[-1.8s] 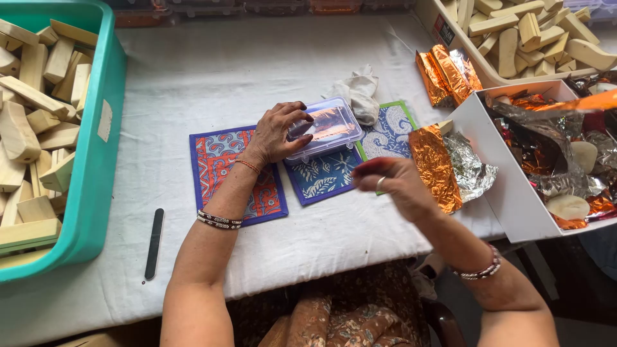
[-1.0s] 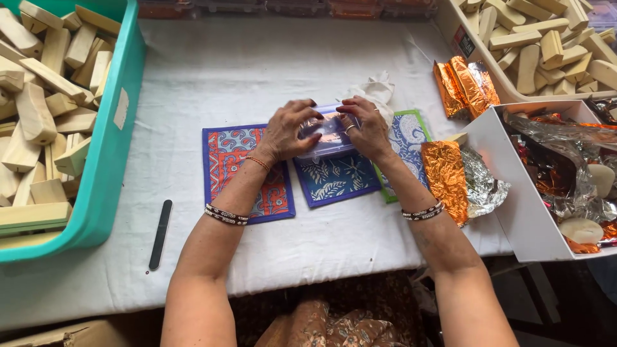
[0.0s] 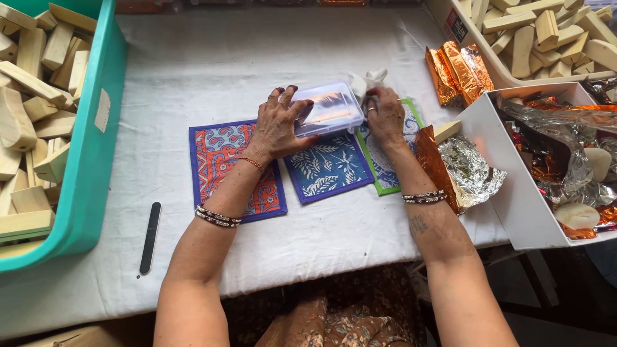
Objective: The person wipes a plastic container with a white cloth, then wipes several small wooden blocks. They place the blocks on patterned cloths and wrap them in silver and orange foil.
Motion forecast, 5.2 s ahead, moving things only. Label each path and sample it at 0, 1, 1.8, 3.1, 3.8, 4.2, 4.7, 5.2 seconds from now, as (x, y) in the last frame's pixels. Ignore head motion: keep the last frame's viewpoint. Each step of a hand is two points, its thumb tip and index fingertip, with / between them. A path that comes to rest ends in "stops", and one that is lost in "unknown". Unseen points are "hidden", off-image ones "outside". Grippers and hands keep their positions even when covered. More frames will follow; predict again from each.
clear lavender plastic container: (324, 110) (321, 114) (336, 113) (330, 116) (333, 126) (302, 100) (333, 128) (294, 84)
white wiping cloth: (366, 85) (355, 82) (311, 88) (357, 98) (366, 89) (345, 116) (362, 84) (338, 117)
left hand: (319, 140)/(311, 104) (311, 113)/(280, 99) (315, 122)/(299, 95) (320, 126)/(306, 93) (307, 103)/(312, 98) (261, 90)/(266, 85) (324, 123)/(322, 111) (285, 92)/(272, 82)
right hand: (369, 99)/(369, 94) (355, 103)/(354, 90) (310, 123)/(301, 101) (356, 88)/(359, 76) (380, 81)/(358, 81) (346, 93)/(337, 87) (377, 84)/(362, 83) (332, 103)/(332, 90)

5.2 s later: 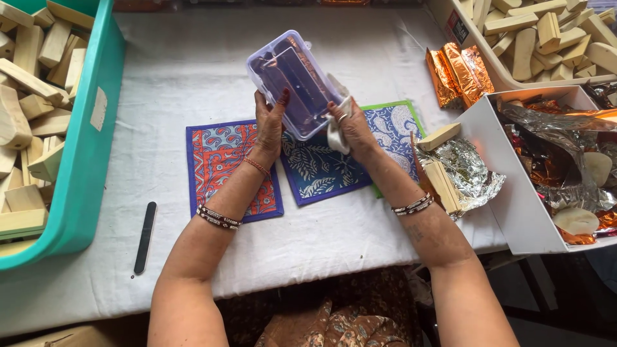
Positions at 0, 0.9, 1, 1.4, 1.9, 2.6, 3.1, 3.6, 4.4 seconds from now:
clear lavender plastic container: (295, 85) (342, 115) (334, 115) (331, 114) (339, 111) (339, 105) (328, 112) (335, 108) (325, 118)
white wiping cloth: (338, 118) (303, 99) (317, 88) (369, 85) (312, 97) (311, 109) (343, 78) (308, 85) (357, 79)
left hand: (286, 93)/(272, 83) (305, 119)/(301, 96) (308, 116)/(303, 93) (314, 110)/(301, 89) (310, 118)/(299, 90) (317, 111)/(301, 91) (314, 111)/(300, 94) (313, 115)/(301, 93) (292, 101)/(294, 91)
right hand: (333, 104)/(333, 91) (307, 128)/(303, 96) (313, 117)/(314, 84) (369, 89)/(365, 87) (304, 135)/(298, 99) (322, 120)/(323, 102) (348, 92)/(346, 67) (315, 108)/(306, 84) (368, 84)/(351, 93)

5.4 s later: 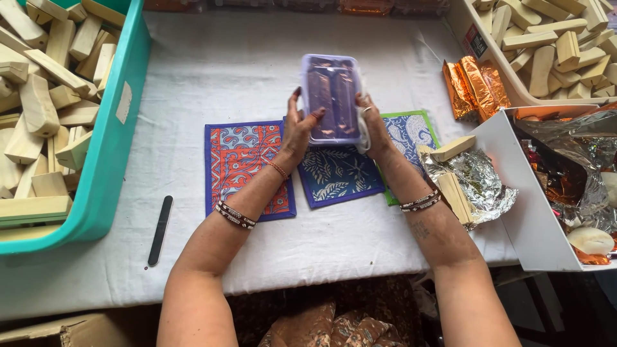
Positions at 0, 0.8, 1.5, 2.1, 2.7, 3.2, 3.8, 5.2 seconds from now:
clear lavender plastic container: (332, 99) (345, 117) (333, 110) (343, 109) (338, 112) (334, 114) (329, 120) (338, 120)
white wiping cloth: (364, 123) (385, 95) (343, 82) (303, 95) (372, 93) (371, 95) (367, 99) (372, 94)
left hand: (322, 110)/(301, 87) (325, 111)/(304, 80) (319, 107)/(299, 82) (322, 112)/(308, 91) (324, 112)/(303, 84) (403, 193)/(437, 185) outside (321, 111)/(322, 94)
right hand: (362, 93)/(347, 91) (384, 85)/(381, 90) (347, 103)/(353, 75) (310, 131)/(299, 107) (378, 88)/(373, 82) (370, 94)/(371, 86) (367, 98)/(365, 92) (376, 92)/(378, 97)

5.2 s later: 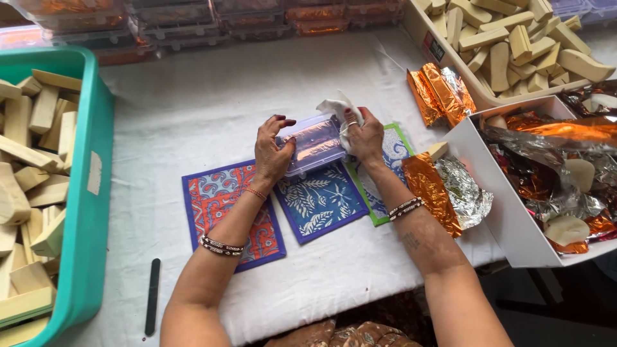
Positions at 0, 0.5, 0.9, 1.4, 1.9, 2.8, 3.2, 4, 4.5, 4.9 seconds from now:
clear lavender plastic container: (312, 144) (314, 145) (316, 142) (315, 138) (317, 140) (319, 139) (318, 137) (323, 149) (308, 126) (308, 111)
left hand: (293, 138)/(292, 122) (293, 139)/(289, 122) (295, 136)/(294, 126) (296, 134)/(296, 127) (298, 136)/(296, 129) (299, 136)/(299, 129) (294, 134)/(293, 115) (302, 137)/(298, 119) (268, 120)/(268, 110) (274, 117)/(269, 106)
right hand: (345, 111)/(348, 115) (342, 51)/(354, 45) outside outside outside outside (318, 71)/(328, 69) (345, 152)/(351, 113) (349, 128)/(353, 126) (342, 104)/(338, 108)

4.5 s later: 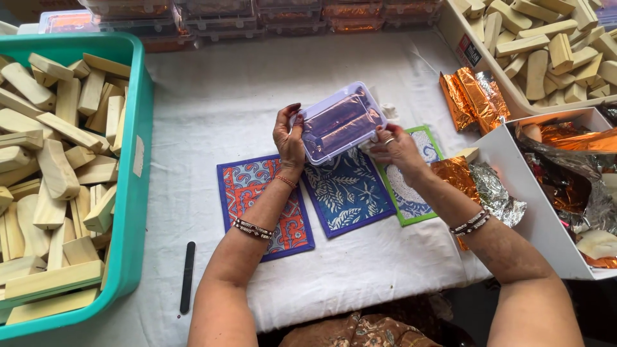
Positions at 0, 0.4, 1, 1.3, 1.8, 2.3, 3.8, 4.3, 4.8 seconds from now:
clear lavender plastic container: (339, 123) (342, 109) outside outside outside outside hidden hidden hidden
white wiping cloth: (389, 112) (389, 112) (389, 112) (389, 112) (389, 112) (389, 112) (369, 114) (376, 118) (375, 119)
blue leaf-patterned mat: (347, 190) (347, 190) (347, 190) (347, 190) (347, 190) (347, 190) (344, 169) stops
left hand: (300, 115)/(301, 106) (307, 113)/(302, 102) (337, 124)/(323, 96) (337, 122)/(326, 97) (336, 123)/(328, 101) (338, 125)/(333, 108) (342, 135)/(344, 128) (359, 155)/(346, 134) (384, 176)/(377, 155)
right hand: (380, 128)/(382, 126) (375, 104)/(369, 108) outside outside outside outside (369, 126)/(362, 108) (370, 111)/(366, 100) (377, 118)/(368, 99)

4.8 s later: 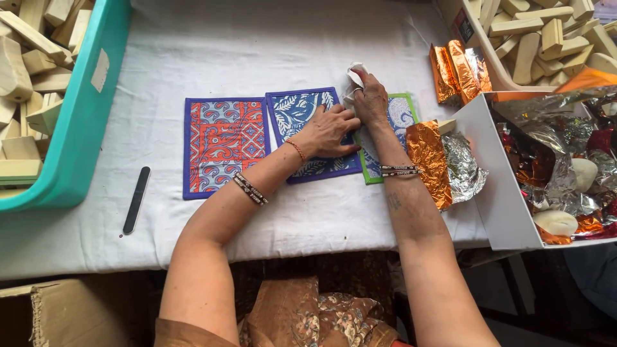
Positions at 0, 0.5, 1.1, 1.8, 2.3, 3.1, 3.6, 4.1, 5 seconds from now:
white wiping cloth: (355, 83) (354, 85) (355, 86) (406, 107) (405, 110) (403, 110) (414, 108) (412, 109) (398, 111)
left hand: (358, 148)/(353, 126) (327, 127)/(328, 107) (298, 116)/(294, 99) (368, 142)/(363, 117) (378, 191)/(389, 142) (374, 187)/(379, 164) (385, 182)/(379, 157) (355, 124)/(355, 101) (378, 192)/(379, 141)
right hand: (361, 89)/(354, 67) (359, 93)/(352, 71) (359, 92)/(353, 73) (418, 81)/(428, 86) (395, 95)/(420, 90) (403, 91)/(425, 90) (408, 94)/(435, 88) (417, 96)/(419, 88) (408, 99)/(418, 88)

